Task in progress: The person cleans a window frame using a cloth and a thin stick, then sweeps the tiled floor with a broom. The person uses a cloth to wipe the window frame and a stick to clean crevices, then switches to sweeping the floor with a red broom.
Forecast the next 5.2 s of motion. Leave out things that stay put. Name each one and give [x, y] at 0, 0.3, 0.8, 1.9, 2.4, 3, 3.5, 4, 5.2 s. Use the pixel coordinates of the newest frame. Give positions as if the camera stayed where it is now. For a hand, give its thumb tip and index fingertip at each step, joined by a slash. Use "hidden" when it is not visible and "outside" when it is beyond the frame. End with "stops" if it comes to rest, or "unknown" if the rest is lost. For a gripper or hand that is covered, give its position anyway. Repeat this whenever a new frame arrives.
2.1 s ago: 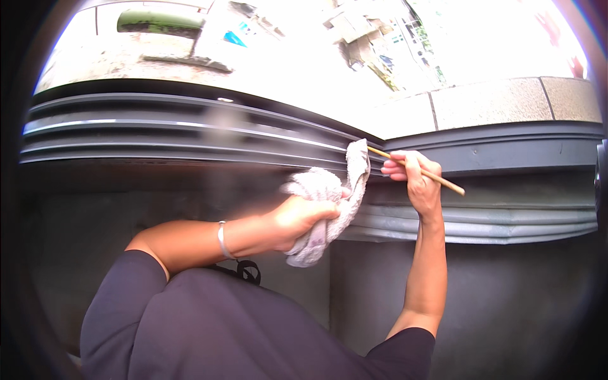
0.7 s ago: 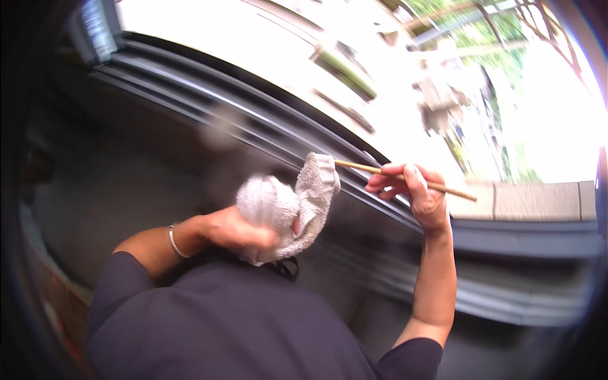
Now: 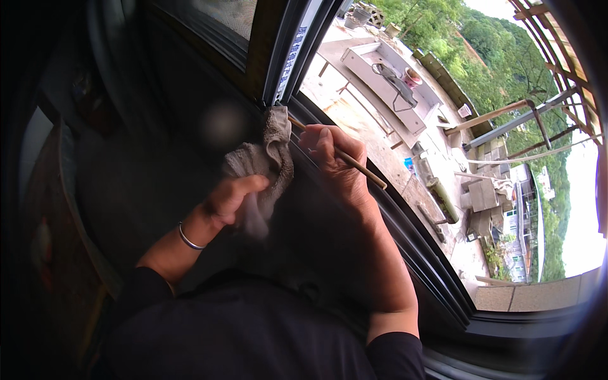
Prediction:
grey cleaning cloth: [263, 171] [264, 163] [252, 120] [259, 134] [488, 255] [515, 277] [217, 95] [164, 14] [188, 375]
thin wooden stick: [339, 153] [353, 160] [404, 174] [365, 296] [390, 346] [429, 354] [429, 333] [372, 305] [297, 311]
left hand: [261, 184]/[277, 178] [258, 183]/[266, 184] [205, 83]/[228, 61] [249, 98]/[264, 85] [512, 242]/[519, 226] [568, 251]/[572, 247] outside outside [171, 369]/[161, 363]
right hand: [325, 130]/[308, 132] [371, 160]/[346, 145] [428, 173]/[396, 157] [364, 286]/[349, 286] [396, 335]/[385, 331] [435, 365]/[433, 359] [449, 338]/[435, 337] [390, 306]/[373, 304] [296, 312]/[290, 306]

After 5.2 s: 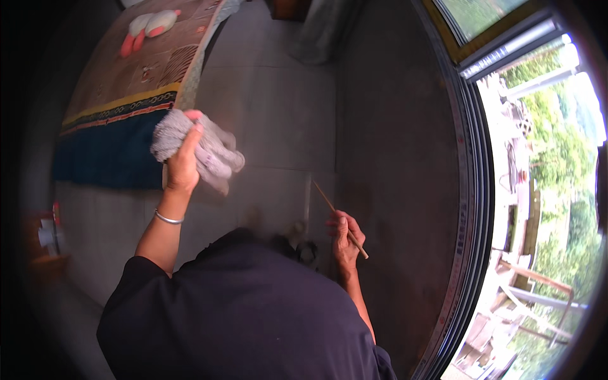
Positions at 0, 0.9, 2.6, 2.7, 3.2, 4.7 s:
grey cleaning cloth: [199, 150] [170, 236] [187, 359] [166, 360] [95, 312] hidden
thin wooden stick: [340, 218] [293, 184] [58, 253] [56, 263] [43, 227] hidden
left hand: [199, 126]/[198, 114] [182, 220]/[179, 214] [196, 370]/[197, 367] [173, 362]/[176, 358] [103, 324]/[103, 325] unknown
right hand: [342, 217]/[337, 212] [292, 184]/[291, 181] [58, 254]/[58, 255] [55, 258]/[56, 260] [43, 231]/[44, 230] unknown

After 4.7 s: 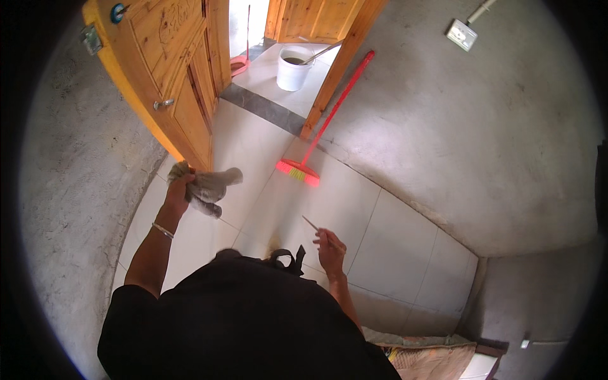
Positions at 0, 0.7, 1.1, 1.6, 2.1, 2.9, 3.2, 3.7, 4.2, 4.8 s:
grey cleaning cloth: [204, 187] [248, 81] [260, 54] [283, 37] [294, 55] [299, 48] [299, 48] [299, 48] [299, 48] hidden
thin wooden stick: [320, 232] [309, 117] [313, 87] [316, 65] [303, 67] [306, 59] [290, 82] [278, 70] [276, 79] [272, 63]
red broom: [333, 114] [333, 114] [333, 114] [333, 114] [333, 114] [333, 114] [333, 114] [333, 114] [325, 116] [293, 123]
left hand: [191, 176]/[192, 170] [246, 80]/[246, 78] [259, 56]/[258, 55] [282, 41]/[283, 41] [294, 61]/[296, 62] [308, 62]/[309, 67] [296, 74]/[297, 75] [290, 65]/[290, 68] [285, 76]/[286, 76] [281, 64]/[279, 65]
right hand: [322, 233]/[320, 230] [308, 115]/[305, 115] [309, 83]/[308, 85] [313, 63]/[311, 64] [303, 65]/[302, 68] [304, 57]/[307, 57] [308, 92]/[312, 92] [351, 124]/[354, 132] [359, 114]/[367, 116] [288, 107]/[295, 114]

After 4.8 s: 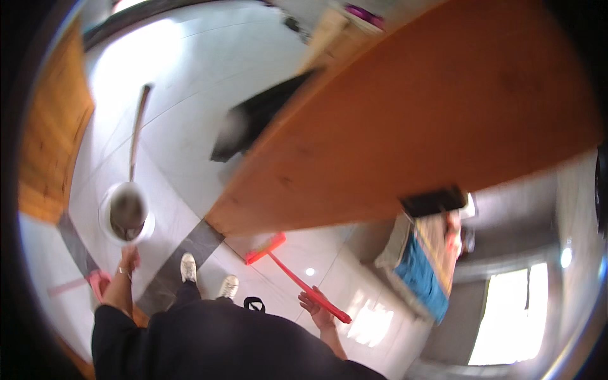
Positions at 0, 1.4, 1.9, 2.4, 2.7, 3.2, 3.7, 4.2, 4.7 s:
thin wooden stick: [130, 258] hidden [304, 229] hidden hidden hidden hidden hidden hidden
red broom: [302, 283] [337, 313] [341, 311] [344, 331] [344, 322] [332, 347] [309, 313] [314, 310] [294, 305]
left hand: [134, 245]/[134, 248] [277, 235]/[272, 236] [310, 225]/[303, 224] [330, 244]/[324, 244] [352, 228]/[347, 228] [365, 239]/[361, 238] [383, 260]/[378, 257] [387, 259]/[382, 256] [373, 254]/[368, 251]
right hand: [318, 298]/[313, 287] [350, 318]/[350, 315] [348, 336]/[349, 330] [359, 357]/[361, 352] [355, 338]/[358, 335] [350, 346]/[347, 350] [337, 306]/[330, 314] [320, 302]/[315, 309] [310, 284]/[303, 292]

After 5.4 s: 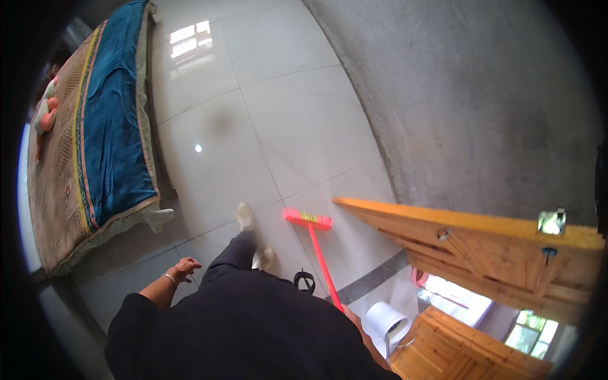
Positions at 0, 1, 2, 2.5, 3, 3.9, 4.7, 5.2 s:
red broom: [323, 266] [265, 65] [180, 48] [262, 33] [201, 50] [236, 31] [272, 54] [228, 43]
left hand: [199, 264]/[198, 266] [224, 77]/[229, 86] [163, 156]/[166, 158] [176, 135]/[180, 138] [175, 148]/[179, 151] [175, 142]/[180, 144] [169, 145]/[173, 148] [171, 152]/[175, 155]
right hand: [339, 317]/[341, 301] [280, 79]/[276, 72] [214, 37]/[201, 40] [308, 20]/[298, 19] [234, 32]/[220, 36] [285, 14]/[273, 12] [316, 47]/[309, 45] [277, 21]/[265, 21]

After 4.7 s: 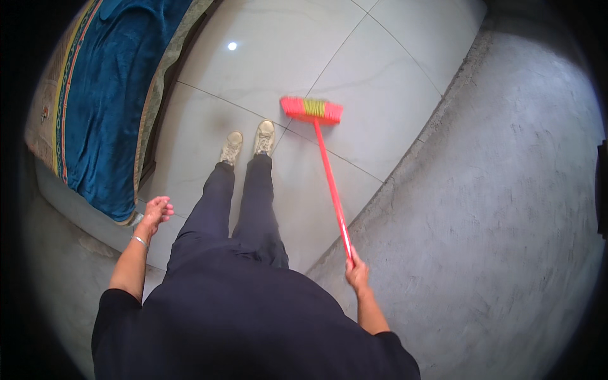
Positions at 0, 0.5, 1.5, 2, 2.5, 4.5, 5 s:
red broom: [333, 190] [310, 154] [251, 175] [310, 237] [319, 228] [247, 281] [238, 269]
left hand: [165, 199]/[168, 199] [164, 207]/[168, 206] [150, 213]/[153, 213] [161, 202]/[162, 203] [167, 194]/[167, 193] [144, 192]/[145, 188] [144, 207]/[144, 203]
right hand: [348, 261]/[352, 247] [359, 234]/[356, 215] [290, 212]/[279, 197] [319, 296]/[323, 284] [306, 272]/[312, 262] [223, 305]/[230, 301] [217, 291]/[224, 285]

